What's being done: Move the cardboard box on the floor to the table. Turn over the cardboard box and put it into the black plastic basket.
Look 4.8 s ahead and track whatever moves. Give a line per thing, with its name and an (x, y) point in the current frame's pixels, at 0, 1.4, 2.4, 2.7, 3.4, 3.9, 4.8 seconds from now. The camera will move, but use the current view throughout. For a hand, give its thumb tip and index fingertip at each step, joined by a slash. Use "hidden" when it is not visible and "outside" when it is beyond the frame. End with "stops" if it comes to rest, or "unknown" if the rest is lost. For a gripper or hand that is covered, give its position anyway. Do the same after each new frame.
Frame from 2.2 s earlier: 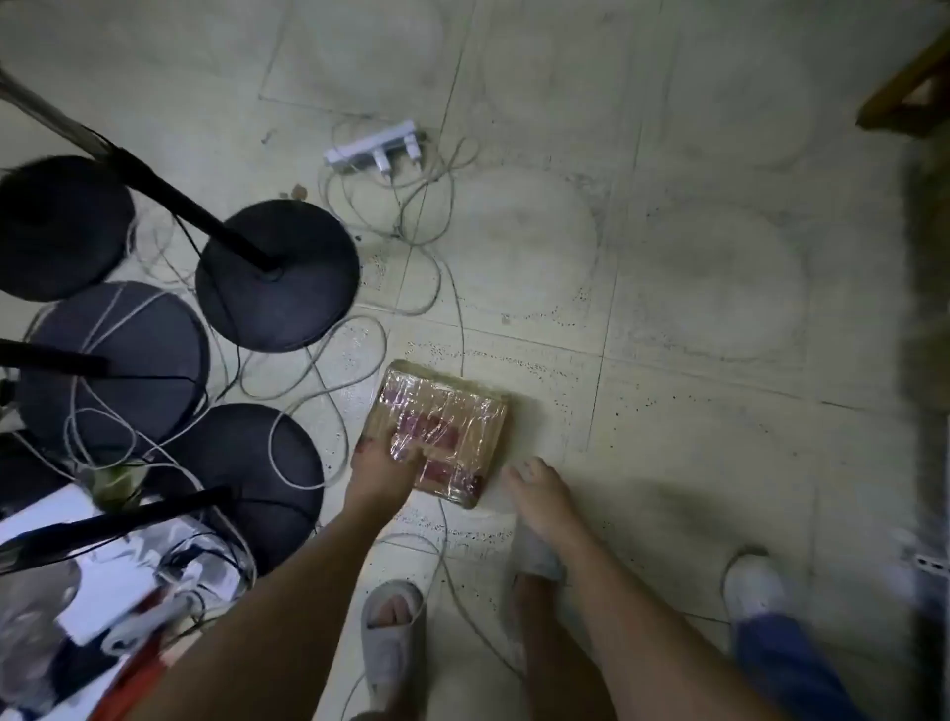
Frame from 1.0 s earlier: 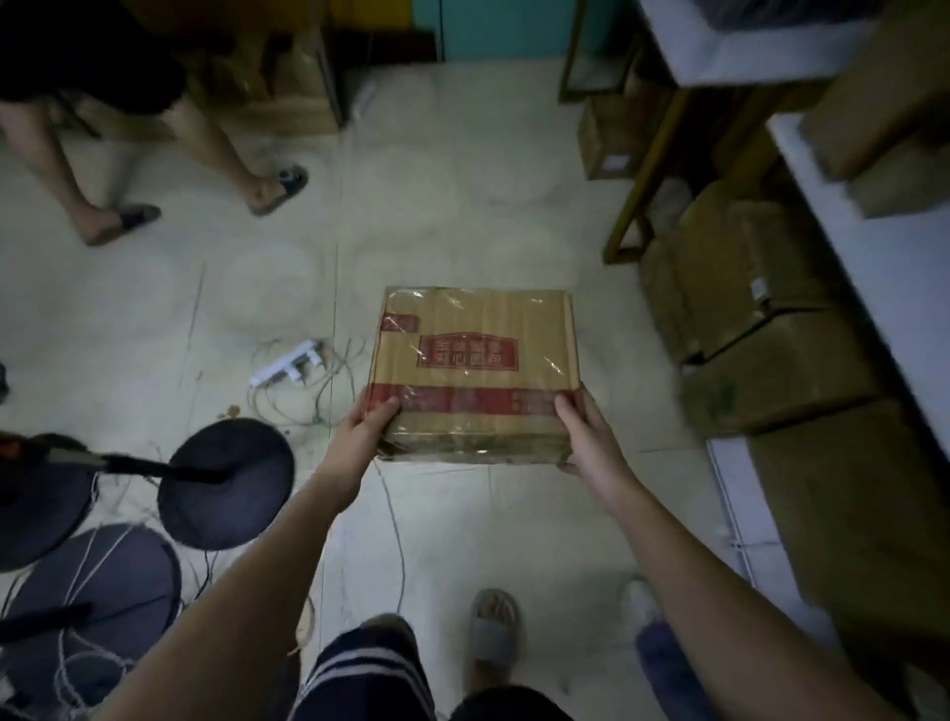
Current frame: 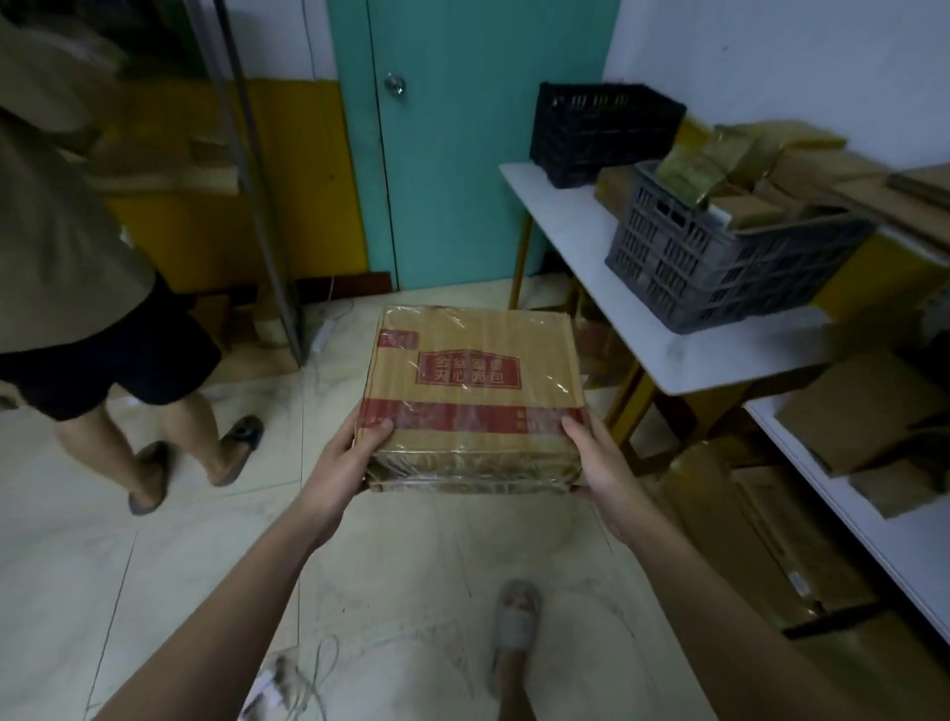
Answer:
cardboard box with red stripe: (472, 395) (463, 144) (567, 181) (581, 179) (578, 171) (584, 157) (590, 84)
left hand: (394, 419)/(390, 396) (424, 135)/(425, 130) (544, 172)/(552, 173) (562, 174)/(574, 163) (556, 168)/(570, 163) (565, 150)/(578, 149) (599, 60)/(615, 64)
right hand: (562, 410)/(563, 394) (503, 162)/(505, 163) (571, 190)/(583, 201) (586, 194)/(598, 203) (596, 187)/(590, 192) (596, 165)/(592, 183) (609, 75)/(616, 85)

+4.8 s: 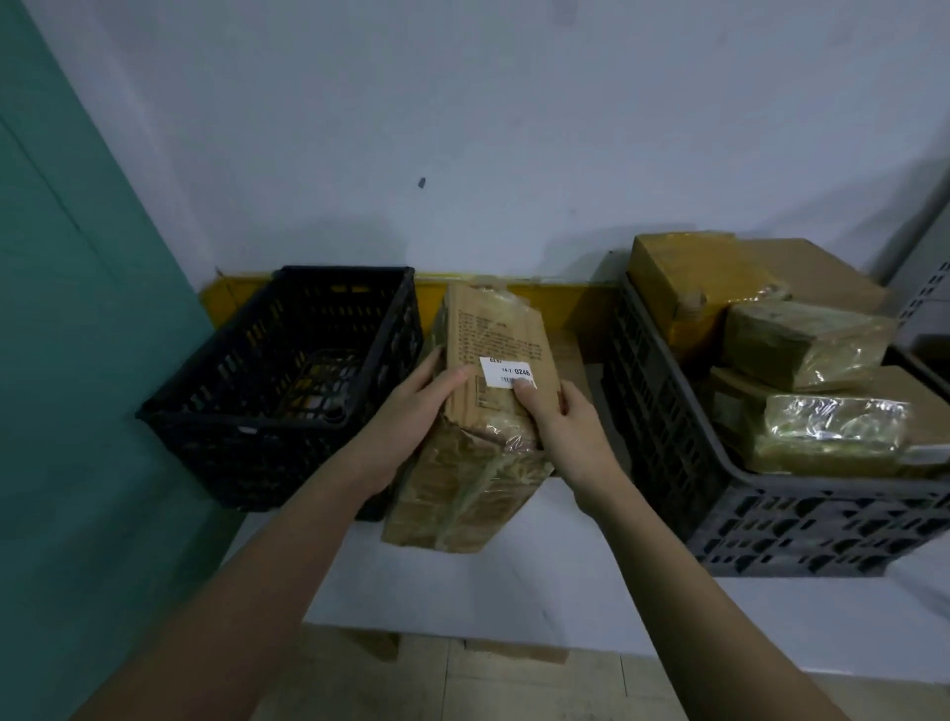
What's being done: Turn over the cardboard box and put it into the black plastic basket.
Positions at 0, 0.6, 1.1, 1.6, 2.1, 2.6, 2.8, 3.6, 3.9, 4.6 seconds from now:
cardboard box with red stripe: (475, 416) (494, 297) (489, 295) (499, 322) (493, 320) (468, 304) (476, 322) (507, 298) (456, 280) (289, 275)
left hand: (471, 367)/(476, 340) (504, 316)/(468, 291) (477, 308)/(405, 273) (389, 309)/(393, 284) (427, 310)/(356, 289) (416, 305)/(362, 269) (396, 304)/(361, 296) (455, 342)/(424, 288) (365, 312)/(354, 291) (222, 355)/(202, 321)
right hand: (517, 376)/(528, 377) (488, 348)/(537, 293) (480, 358)/(483, 300) (596, 324)/(601, 328) (586, 371)/(563, 370) (575, 337)/(619, 336) (561, 334)/(580, 305) (551, 343)/(583, 316) (498, 309)/(534, 289) (319, 265)/(351, 261)

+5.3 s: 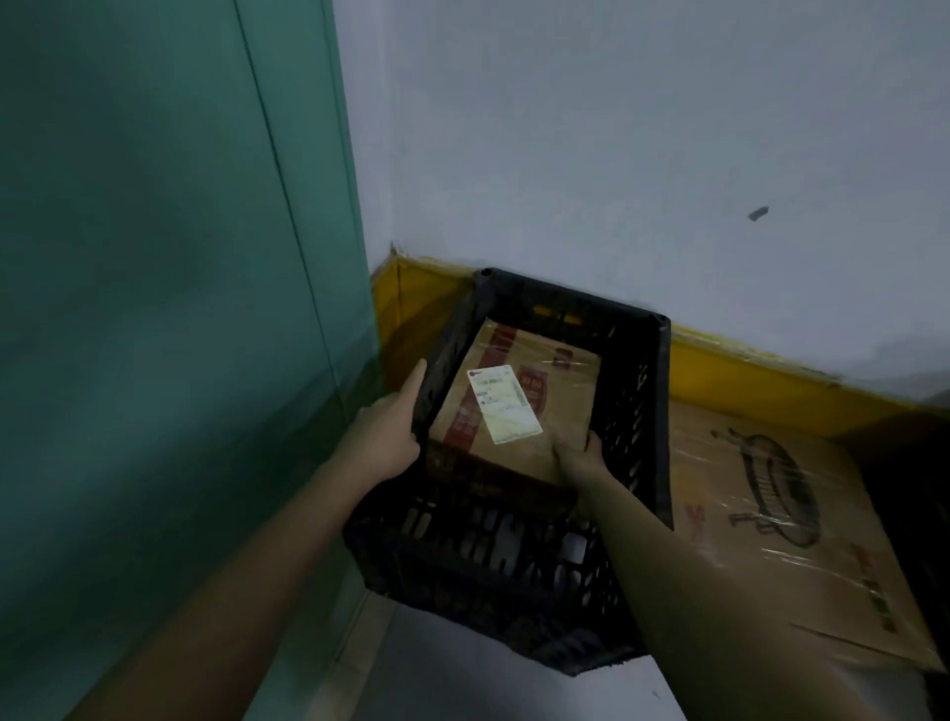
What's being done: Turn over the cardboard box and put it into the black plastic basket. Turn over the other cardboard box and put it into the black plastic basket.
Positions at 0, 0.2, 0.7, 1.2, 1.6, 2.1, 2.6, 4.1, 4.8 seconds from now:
flat cardboard box with grill drawing: (784, 528) (784, 528) (784, 528) (784, 528) (784, 528) (784, 528) (784, 528) (818, 560) outside
left hand: (415, 432)/(419, 349) (413, 436)/(421, 353) (416, 435)/(420, 353) (442, 407)/(418, 357) (542, 342)/(506, 346) (753, 365)/(695, 330) (896, 438)/(815, 401) (780, 636)/(686, 543) outside/(944, 637)
right hand: (560, 433)/(593, 428) (561, 428)/(590, 427) (554, 433)/(589, 429) (550, 405)/(564, 386) (616, 362)/(624, 370) (825, 391)/(829, 362) outside (900, 635)/(899, 618) outside

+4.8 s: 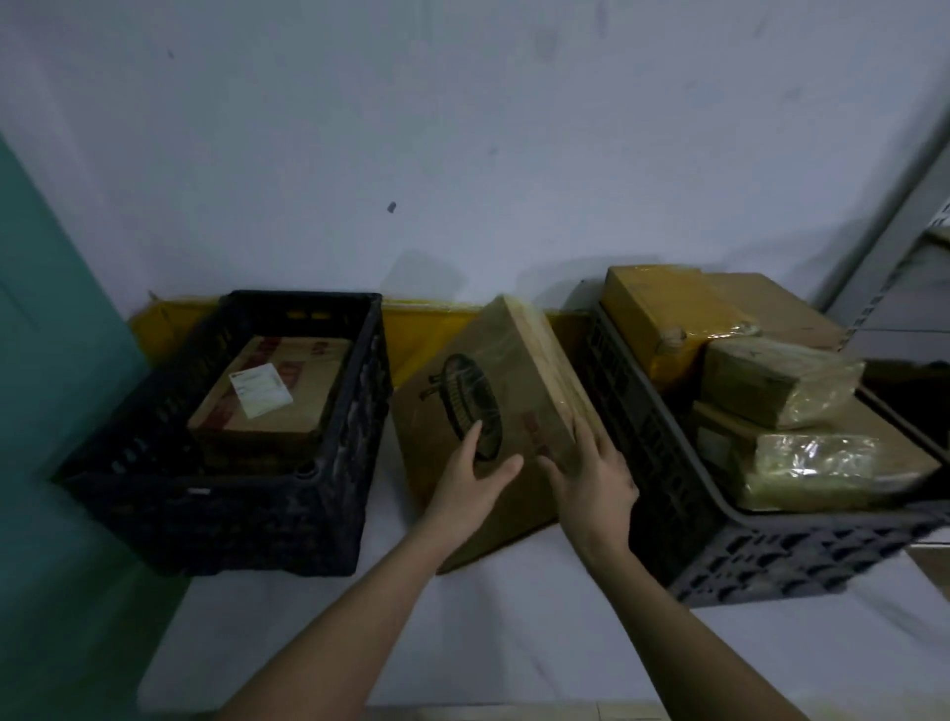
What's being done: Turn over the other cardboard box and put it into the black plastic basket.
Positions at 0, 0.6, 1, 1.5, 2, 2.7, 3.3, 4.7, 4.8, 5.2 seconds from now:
flat cardboard box with grill drawing: (497, 431) (454, 453) (446, 452) (428, 451) (426, 436) (441, 382) (448, 371) (177, 320) (188, 345) (257, 372)
left hand: (522, 451)/(482, 416) (442, 446)/(413, 419) (431, 465)/(417, 431) (481, 442)/(387, 412) (423, 426)/(352, 394) (333, 392)/(322, 361) (377, 381)/(345, 346) outside outside (83, 345)/(98, 337)
right hand: (540, 456)/(579, 414) (491, 441)/(498, 441) (487, 470)/(485, 459) (435, 502)/(465, 449) (488, 526)/(487, 476) (568, 427)/(541, 435) (584, 414)/(566, 405) (318, 405)/(342, 402) (318, 410)/(343, 402) (335, 417)/(336, 428)

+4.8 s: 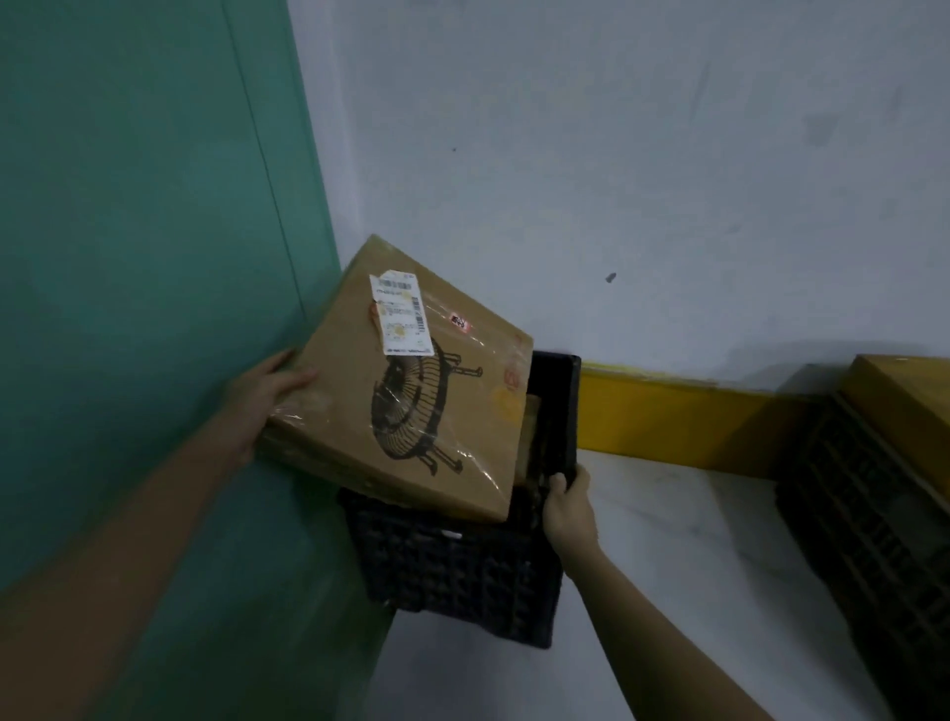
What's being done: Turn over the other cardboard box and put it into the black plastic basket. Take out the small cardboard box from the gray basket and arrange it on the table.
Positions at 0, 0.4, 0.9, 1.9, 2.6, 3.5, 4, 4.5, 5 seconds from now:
flat cardboard box with grill drawing: (408, 387) (452, 416) (451, 424) (457, 402) stops
yellow taped box: (908, 409) (908, 409) (908, 409) (908, 409) (908, 409) (908, 409) (907, 418) (904, 416) (900, 355)
left hand: (315, 372)/(304, 350) (385, 387)/(384, 379) (406, 410)/(373, 368) (526, 426)/(505, 391) (873, 478)/(795, 433) outside outside/(939, 415) outside outside
right hand: (560, 473)/(573, 466) (568, 481)/(559, 491) (569, 481)/(561, 480) (597, 462)/(611, 448) outside outside outside outside outside

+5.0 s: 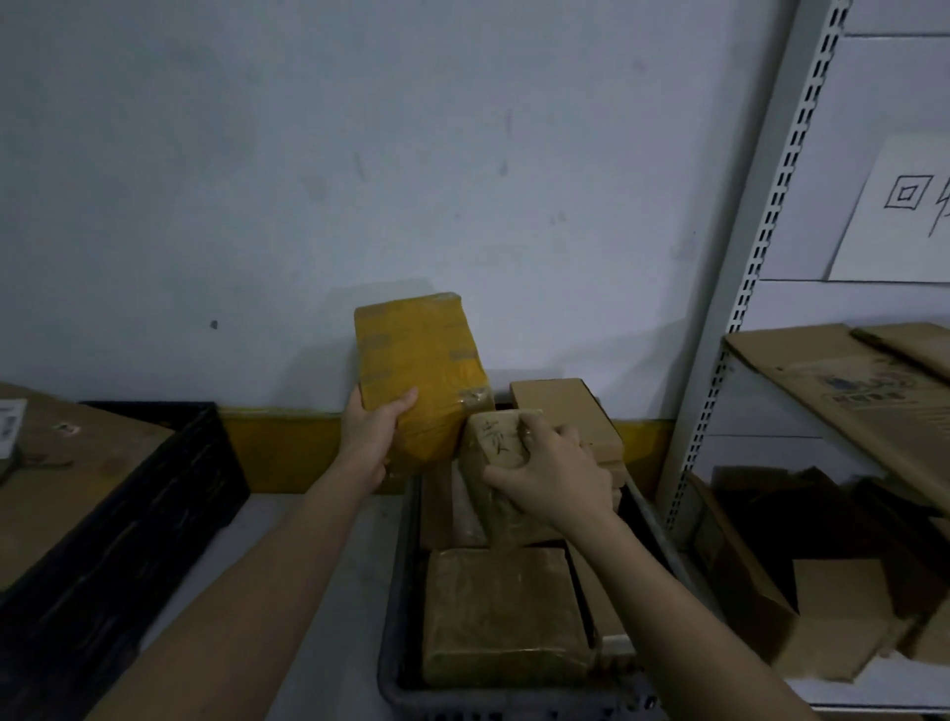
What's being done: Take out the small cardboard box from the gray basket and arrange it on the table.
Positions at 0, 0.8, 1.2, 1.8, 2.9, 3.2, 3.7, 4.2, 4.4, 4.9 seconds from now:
yellow taped box: (422, 375) (240, 484) (218, 576) (217, 573) (247, 508) (249, 505) (246, 507) (240, 502) stops
small brown taped box: (512, 476) (333, 462) (315, 546) (301, 592) (312, 514) (317, 496) (307, 492) (285, 495) stops
left hand: (417, 387)/(383, 375) (216, 488)/(188, 478) (185, 565)/(165, 559) (235, 631)/(234, 554) (252, 559)/(258, 493) (252, 560)/(256, 491) (251, 561)/(256, 491) (287, 482)/(295, 457) (309, 456)/(317, 437) (376, 445)/(379, 428)
right hand: (481, 469)/(517, 421) (296, 462)/(342, 412) (278, 538)/(344, 501) (269, 589)/(324, 558) (311, 549)/(312, 505) (320, 528)/(319, 493) (310, 522)/(326, 482) (315, 491)/(333, 486) (322, 467)/(341, 465) (409, 446)/(424, 442)

